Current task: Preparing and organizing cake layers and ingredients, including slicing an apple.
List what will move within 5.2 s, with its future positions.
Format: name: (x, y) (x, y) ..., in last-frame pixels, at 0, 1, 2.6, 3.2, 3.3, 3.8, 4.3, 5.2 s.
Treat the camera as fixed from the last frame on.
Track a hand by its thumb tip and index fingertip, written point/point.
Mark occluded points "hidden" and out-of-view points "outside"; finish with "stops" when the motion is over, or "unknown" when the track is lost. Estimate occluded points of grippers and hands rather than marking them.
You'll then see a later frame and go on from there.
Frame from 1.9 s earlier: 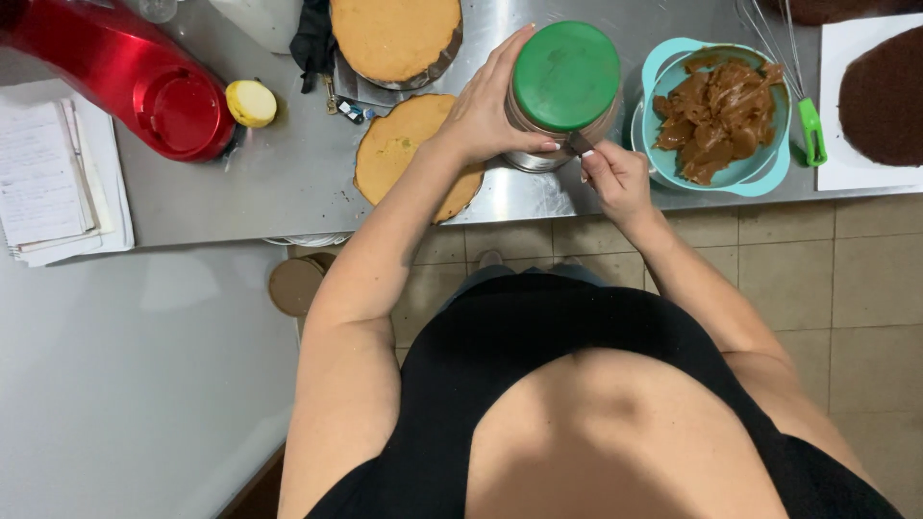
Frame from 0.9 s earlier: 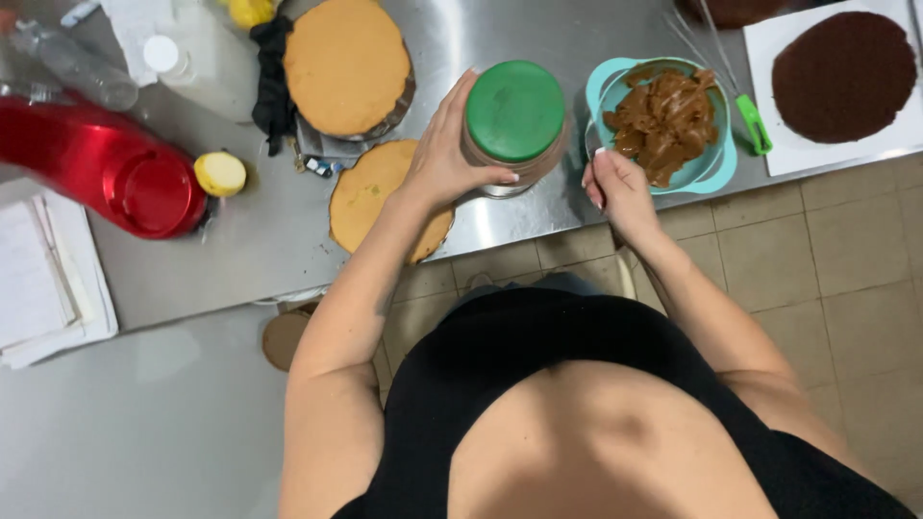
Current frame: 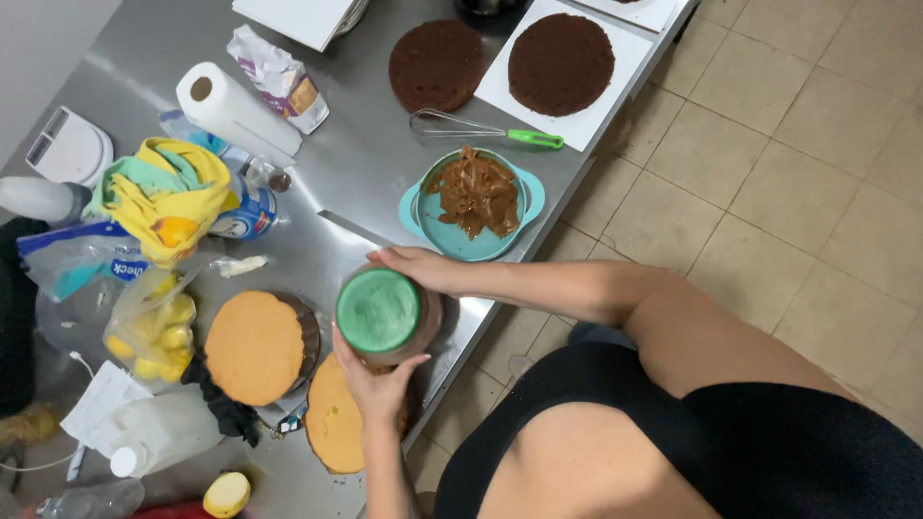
large clear jar of cocoa powder: (392, 316) outside outside hidden hidden hidden hidden hidden
serrated knife with cream handle: (361, 234) (361, 234) (361, 234) hidden hidden hidden hidden (427, 246)
whisk with green handle: (487, 131) (487, 131) (487, 131) (487, 131) (487, 131) (487, 131) (487, 131) (516, 140)
left hand: (434, 356)/(335, 322) outside outside (854, 85)/(822, 91) (850, 111)/(817, 118) (773, 162)/(745, 173) (634, 243)/(616, 247) (467, 266)/(455, 260)
right hand: (373, 254)/(361, 263) outside unknown

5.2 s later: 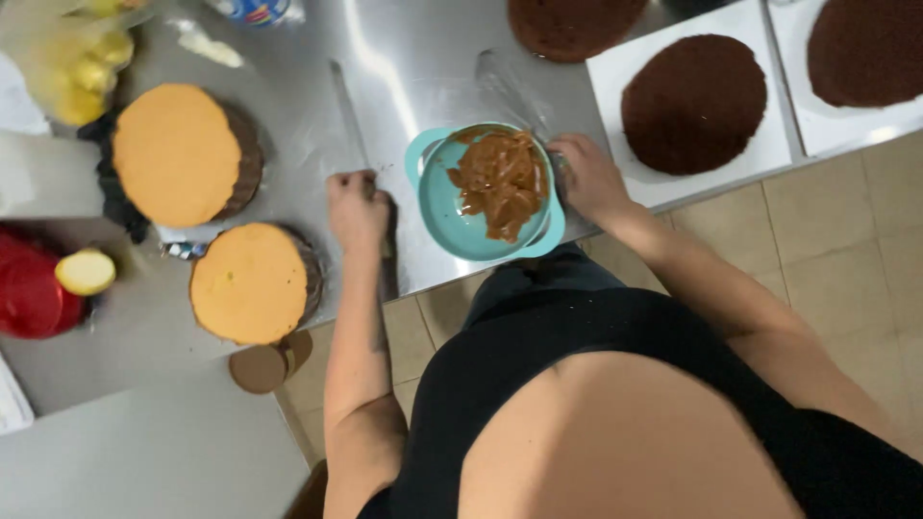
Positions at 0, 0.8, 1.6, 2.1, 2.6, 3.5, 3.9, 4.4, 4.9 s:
serrated knife with cream handle: (355, 144) (365, 166) (365, 166) (365, 166) (360, 182) (298, 273) (170, 307) (88, 352) (77, 355)
turquoise bowl of caramel spread: (485, 192) (474, 181) (509, 165) (543, 142) stops
whisk with green handle: (531, 123) (503, 100) (528, 103) (518, 69) (501, 86) (501, 86) hidden hidden hidden
cut yellow apple: (85, 271) (85, 271) (85, 271) (85, 271) (85, 271) (85, 271) (84, 317) (101, 330) (118, 318)
left hand: (377, 198)/(371, 183) (427, 138)/(423, 130) (469, 211)/(464, 204) (457, 238)/(441, 213) (401, 242)/(371, 220) (314, 354)/(333, 336) (121, 331)/(63, 298) (163, 318)/(90, 318) (169, 313)/(112, 309)
right hand: (560, 168)/(547, 148) (552, 152)/(539, 135) (568, 152)/(562, 133) (602, 154)/(600, 135) (623, 118)/(614, 96) (309, 315)/(307, 319) (235, 345)/(227, 316) (165, 367)/(133, 338) (154, 370)/(126, 348)

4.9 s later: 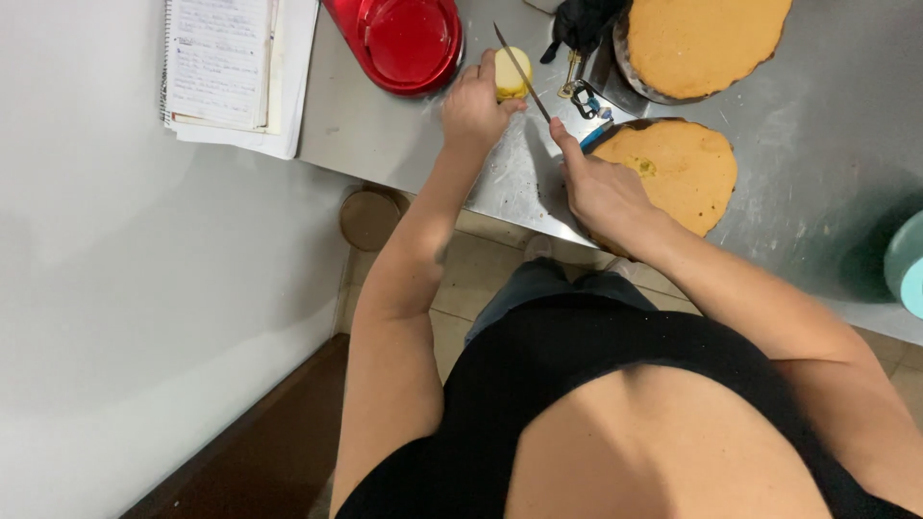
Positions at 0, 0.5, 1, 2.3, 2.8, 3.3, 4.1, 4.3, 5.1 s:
serrated knife with cream handle: (534, 92) (527, 72) (531, 79) (589, 88) (588, 86) (601, 108) (842, 128) (817, 168) (874, 322)
cut yellow apple: (509, 72) (511, 72) (507, 69) (490, 18) (490, 19) (499, 15) (506, 59) stops
pale apple wedge: hidden hidden hidden (544, 57) (547, 57) (553, 53) (650, 295) outside hidden
left hand: (522, 106)/(491, 54) (521, 104)/(490, 54) (524, 99)/(485, 47) (563, 80)/(541, 42) (552, 77)/(539, 46) (549, 72)/(545, 41) (598, 359)/(670, 259) outside outside
right hand: (566, 171)/(562, 126) (552, 145)/(551, 99) (554, 144)/(552, 107) (604, 174)/(610, 122) (596, 167)/(599, 113) (630, 203)/(624, 151) (797, 205)/(846, 169) (784, 187)/(839, 156) (665, 301)/(670, 277)

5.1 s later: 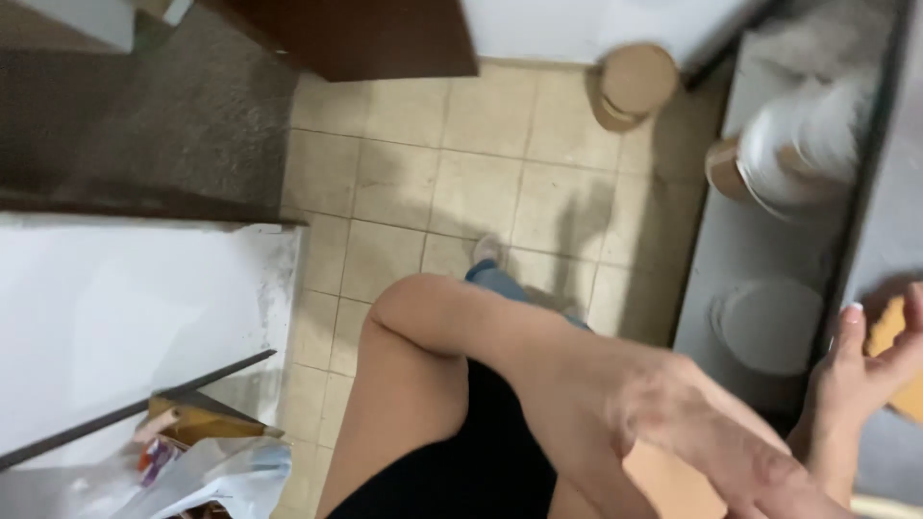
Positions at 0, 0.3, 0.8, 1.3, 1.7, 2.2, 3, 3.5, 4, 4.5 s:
left hand: outside/(700, 494) (441, 455)/(483, 372) (367, 293)/(369, 259) (364, 224)/(373, 198) (483, 212)/(506, 187) (666, 353)/(703, 357) outside outside outside outside
right hand: (852, 314)/(908, 297) (683, 282)/(712, 252) (567, 252)/(576, 218) (538, 220)/(545, 191) (607, 283)/(626, 265) (656, 454)/(681, 454) outside outside outside outside

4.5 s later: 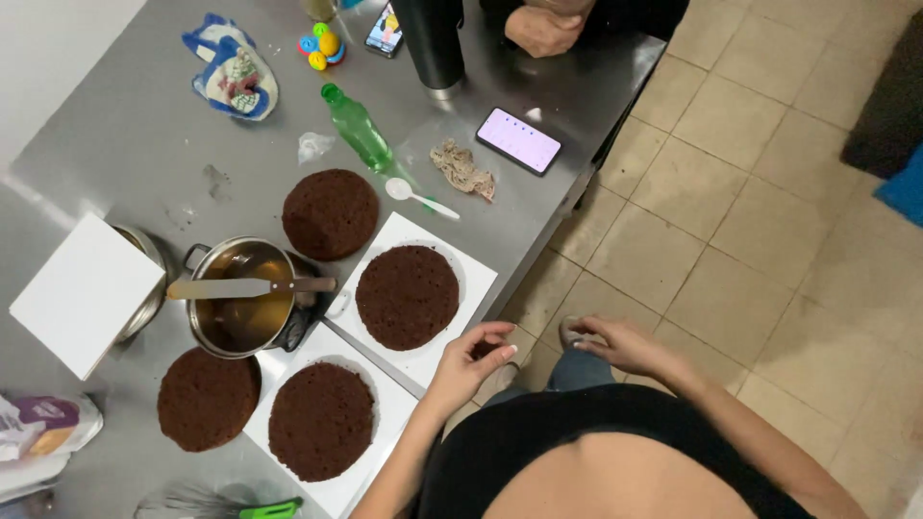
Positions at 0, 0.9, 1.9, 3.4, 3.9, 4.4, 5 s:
left hand: (514, 349)/(509, 325) (567, 276)/(546, 262) (552, 282)/(532, 267) (558, 417)/(535, 408) outside outside outside
right hand: (577, 341)/(570, 324) (589, 230)/(575, 227) (582, 234)/(569, 229) unknown

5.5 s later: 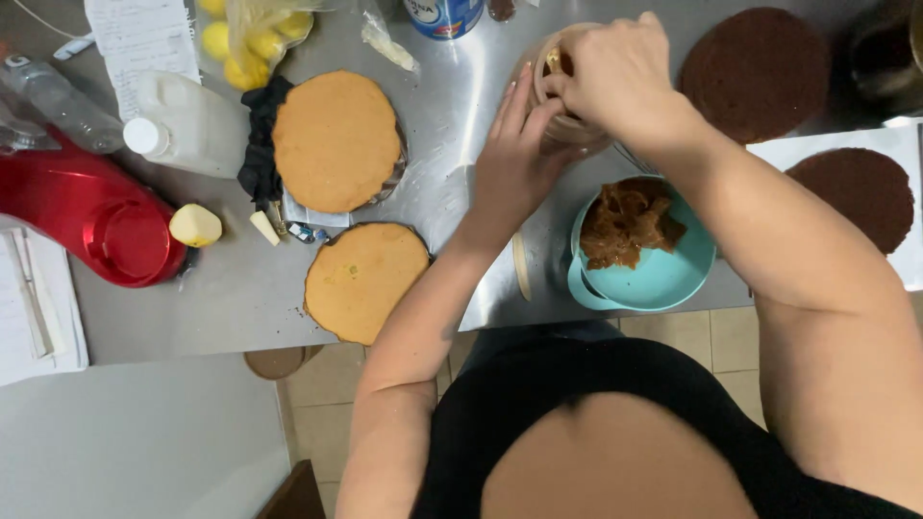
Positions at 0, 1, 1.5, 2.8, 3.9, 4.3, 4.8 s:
large clear jar of cocoa powder: (574, 94) (556, 90) (560, 95) (585, 175) (557, 146) (568, 137) (557, 134)
pale yellow plastic scoop: (554, 61) (595, 85) (618, 99) (658, 285) (666, 251) (633, 138) (563, 161)
left hand: (581, 153)/(563, 102) (566, 155)/(568, 131) (567, 155)/(561, 137) (535, 270)/(524, 239) (554, 165)/(529, 111) (581, 189)/(561, 184) (586, 192)/(570, 179)
right hand: (559, 73)/(586, 69) (588, 127)/(590, 130) (663, 88)/(663, 125) (708, 295)/(700, 288) (733, 266)/(721, 253) (684, 154)/(684, 147) (584, 168)/(587, 158)

